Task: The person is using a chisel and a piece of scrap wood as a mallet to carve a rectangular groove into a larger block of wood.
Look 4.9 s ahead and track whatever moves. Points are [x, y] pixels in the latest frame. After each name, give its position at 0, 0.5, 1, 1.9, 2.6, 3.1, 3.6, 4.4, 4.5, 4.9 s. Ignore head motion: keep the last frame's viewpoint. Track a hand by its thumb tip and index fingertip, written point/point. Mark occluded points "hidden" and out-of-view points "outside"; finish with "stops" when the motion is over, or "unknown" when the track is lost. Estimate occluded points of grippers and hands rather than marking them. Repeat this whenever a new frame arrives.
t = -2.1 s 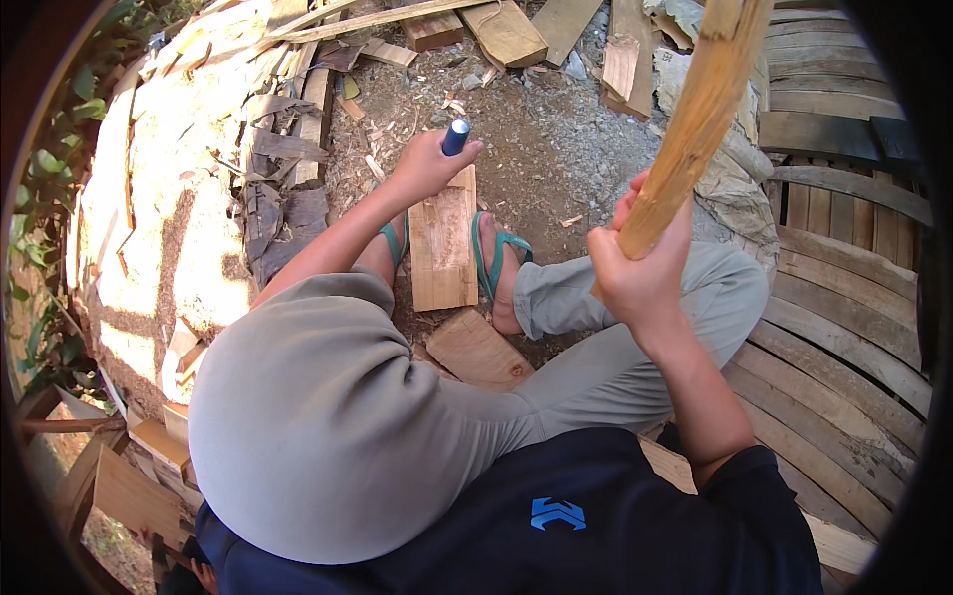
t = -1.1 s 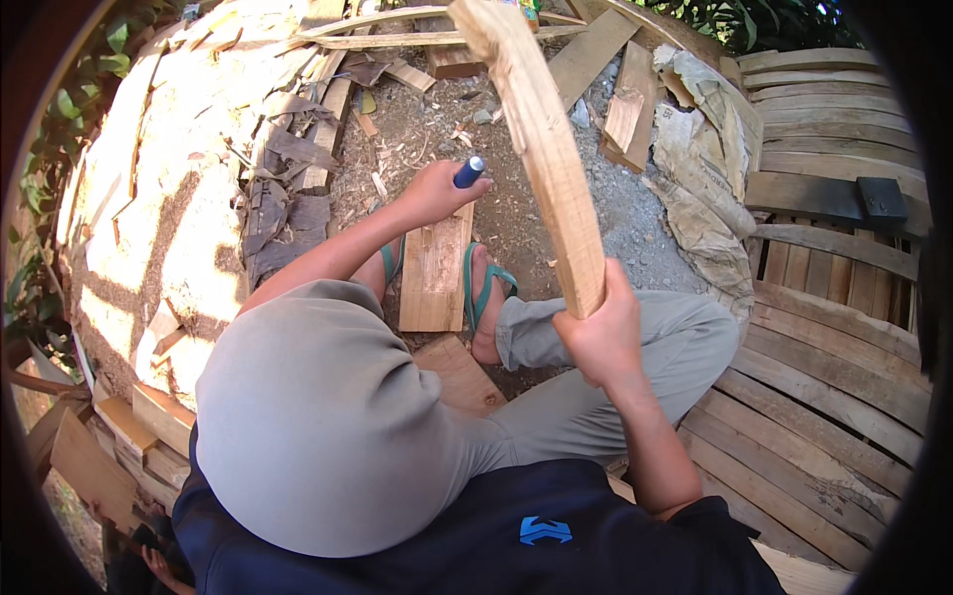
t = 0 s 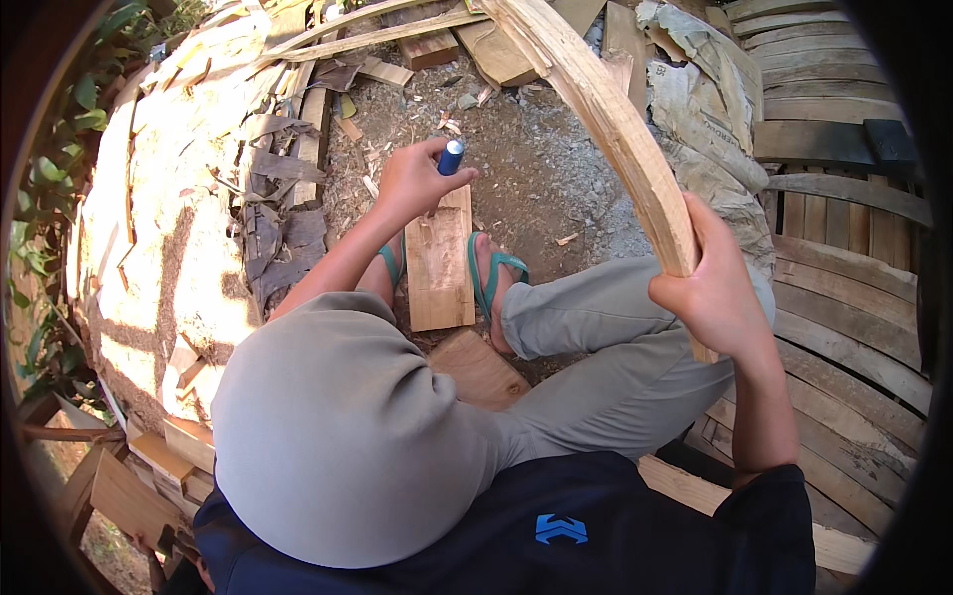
blue-handled chisel: [442, 176] [444, 160] [447, 167] [441, 169] [436, 171] [447, 154] stops
long scrap-wood stick mallet: [622, 137] [511, 48] [500, 79] [590, 129] [561, 109] [524, 120] [595, 73] [627, 51] [614, 66] [523, 119]
left hand: [477, 175]/[448, 166] [477, 164]/[446, 158] [480, 163]/[454, 170] [472, 121]/[464, 131] [463, 118]/[447, 133] [465, 129]/[448, 147] stops
right hand: [657, 277]/[654, 217] [518, 92]/[510, 53] [483, 126]/[500, 55] [454, 121]/[463, 71] [522, 96]/[510, 64] [596, 160]/[581, 121] [607, 146]/[596, 111] [622, 130]/[609, 100] [618, 141]/[607, 104] [612, 196]/[585, 154]

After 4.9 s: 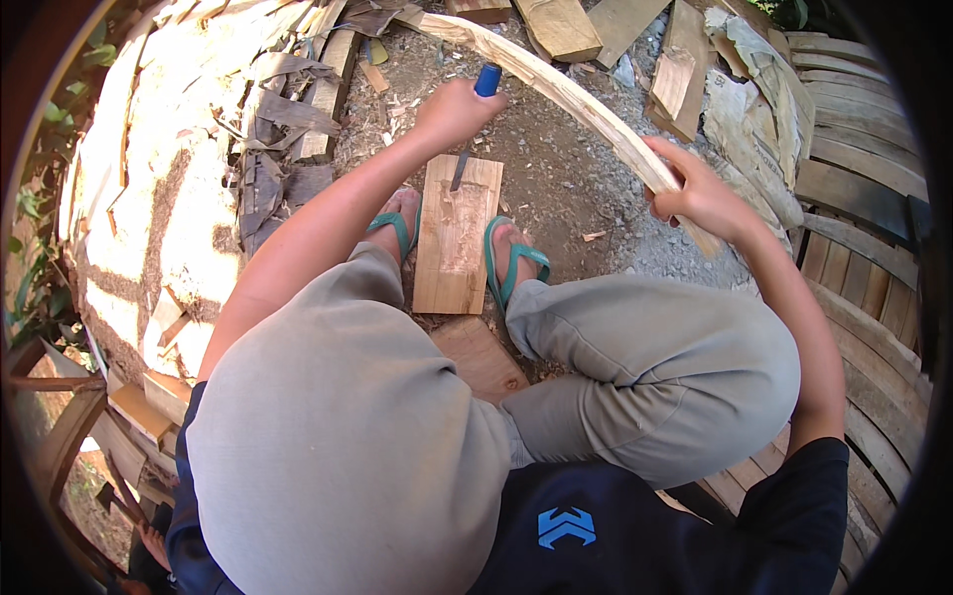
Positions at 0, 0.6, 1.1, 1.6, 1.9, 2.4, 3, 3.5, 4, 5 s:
long scrap-wood stick mallet: [578, 101] [765, 60] [725, 45] [614, 98] hidden [802, 44] hidden hidden hidden [678, 27]
left hand: [503, 100]/[479, 117] [505, 99]/[481, 118] [499, 100]/[476, 120] [497, 99]/[476, 119] [499, 100]/[477, 119] [509, 101]/[475, 113] [496, 116]/[474, 113] [248, 147]/[248, 164] [332, 110]/[325, 125] [275, 95]/[273, 106]
right hand: [662, 210]/[638, 154] [767, 151]/[758, 104] [744, 142]/[732, 101] [681, 212]/[669, 172] [792, 58]/[796, 45] [764, 68]/[762, 46] [778, 44]/[780, 40] [797, 19]/[793, 13] [783, 29]/[781, 26] [707, 115]/[699, 97]

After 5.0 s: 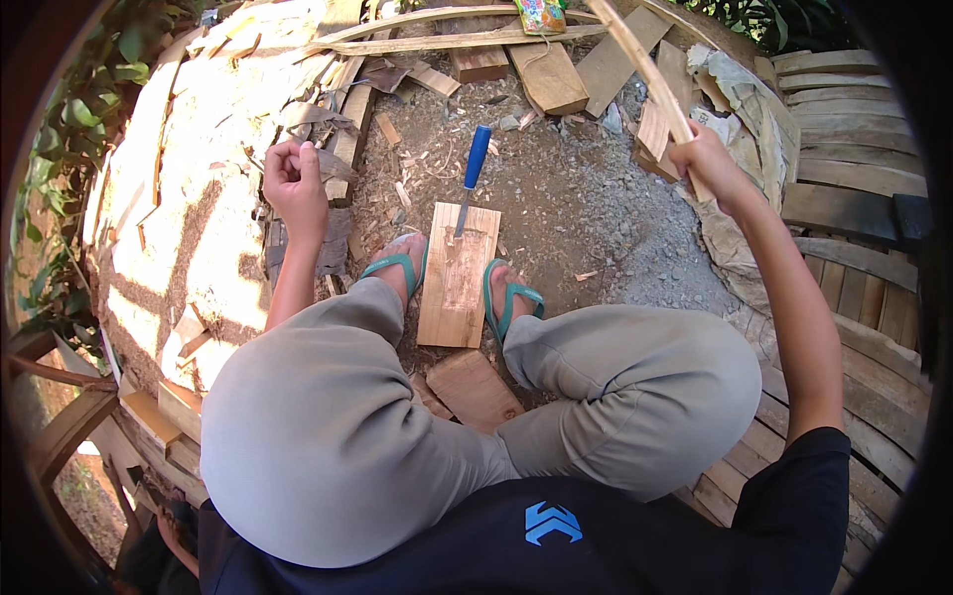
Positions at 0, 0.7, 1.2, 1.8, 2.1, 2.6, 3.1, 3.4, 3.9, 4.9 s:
blue-handled chisel: [471, 180] [471, 180] [471, 180] [471, 180] [471, 180] [471, 180] [477, 185] [480, 185] [489, 184] [489, 204]
long scrap-wood stick mallet: [651, 77] [705, 46] [724, 37] [770, 4] [547, 168] [537, 178] [651, 92] [573, 115] [563, 131] [546, 140]
left hand: [309, 143]/[307, 153] [314, 150]/[311, 160] [321, 152]/[318, 162] [321, 150]/[319, 160] [306, 145]/[302, 155] [312, 155]/[310, 165] [493, 164]/[472, 142] [493, 163]/[474, 145] [493, 169]/[477, 157] [525, 209]/[501, 195]
right hand: [679, 157]/[673, 141] [698, 105]/[702, 94] [719, 94]/[718, 89] [752, 43]/[749, 39] [618, 228]/[608, 207] [615, 220]/[613, 195] [651, 135]/[644, 127] [583, 164]/[578, 156] [560, 176]/[562, 178] [567, 201]/[567, 188]

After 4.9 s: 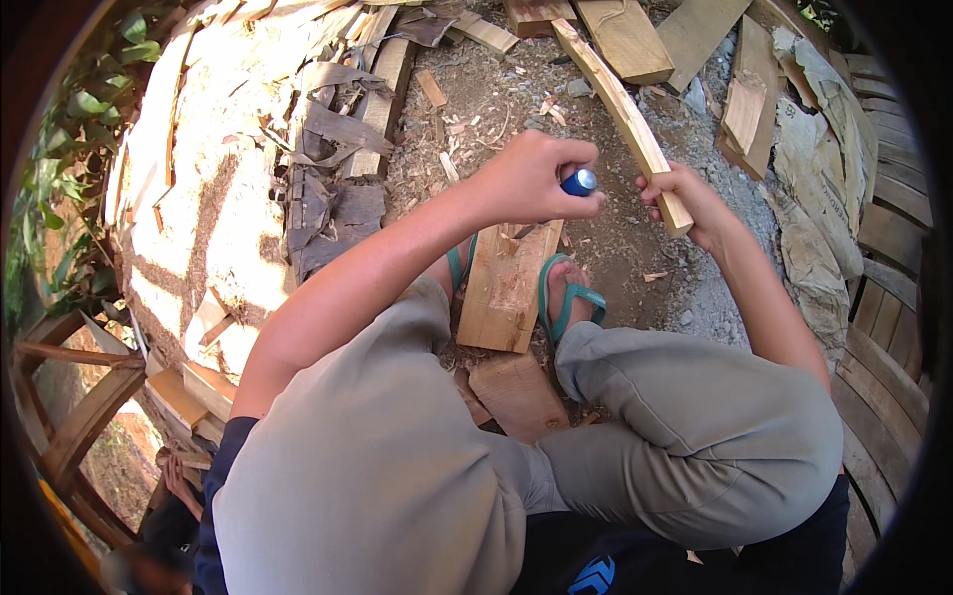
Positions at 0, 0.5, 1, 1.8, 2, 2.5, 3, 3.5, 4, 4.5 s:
blue-handled chisel: [557, 199] [537, 166] [540, 242] [528, 163] [538, 161] [544, 161] [549, 166] stops
long scrap-wood stick mallet: [622, 112] [623, 112] [624, 119] [624, 97] [659, 104] [757, 80] [805, 63] [780, 89] [800, 80] [813, 64]
left hand: [598, 201]/[569, 179] [547, 131]/[525, 126] [484, 286]/[485, 242] [535, 115]/[519, 118] [554, 114]/[540, 120] [563, 128]/[537, 141] [567, 143]/[550, 146] stops
right hand: [646, 190]/[644, 173] [649, 197]/[649, 183] [636, 189]/[637, 188] [659, 179]/[662, 165] [707, 190]/[703, 163] [749, 139]/[744, 115] [779, 64]/[780, 67] [754, 105]/[757, 90] [781, 48]/[784, 47] [797, 34]/[800, 39]

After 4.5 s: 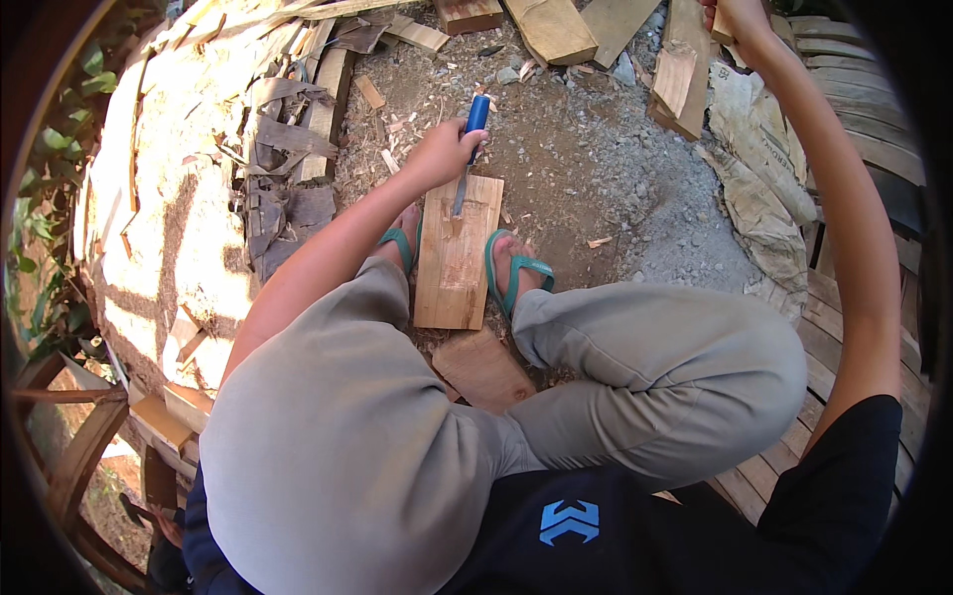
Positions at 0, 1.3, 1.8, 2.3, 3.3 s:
long scrap-wood stick mallet: [722, 18] [568, 106] [578, 137] [571, 123] [572, 146]
left hand: [485, 134]/[475, 141] [470, 150]/[461, 149] [469, 145]/[459, 144] [477, 147]/[465, 146] [463, 148]/[458, 154]
right hand: outside [663, 177]/[644, 154] [675, 227]/[654, 193] [683, 199]/[652, 165] [656, 189]/[647, 163]

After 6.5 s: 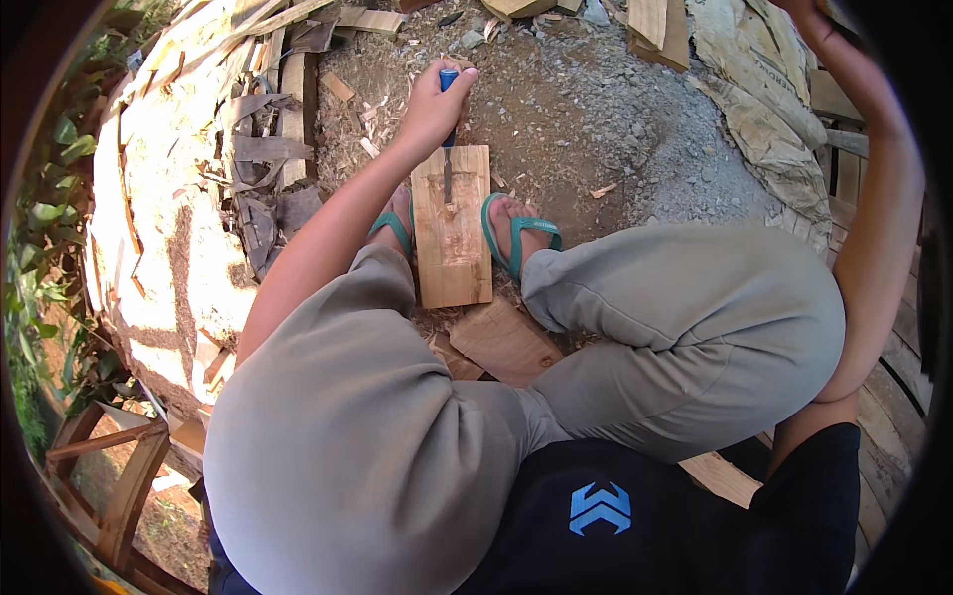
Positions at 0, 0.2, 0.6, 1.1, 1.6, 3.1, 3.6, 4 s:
long scrap-wood stick mallet: hidden hidden [789, 6] outside [503, 21] outside [529, 16] [535, 89]
left hand: [474, 74]/[463, 80] [475, 69]/[469, 77] [489, 83]/[482, 90] [461, 76]/[449, 88] [467, 101]/[446, 115] [462, 104]/[446, 118] [461, 111]/[445, 119] [460, 115]/[445, 128]

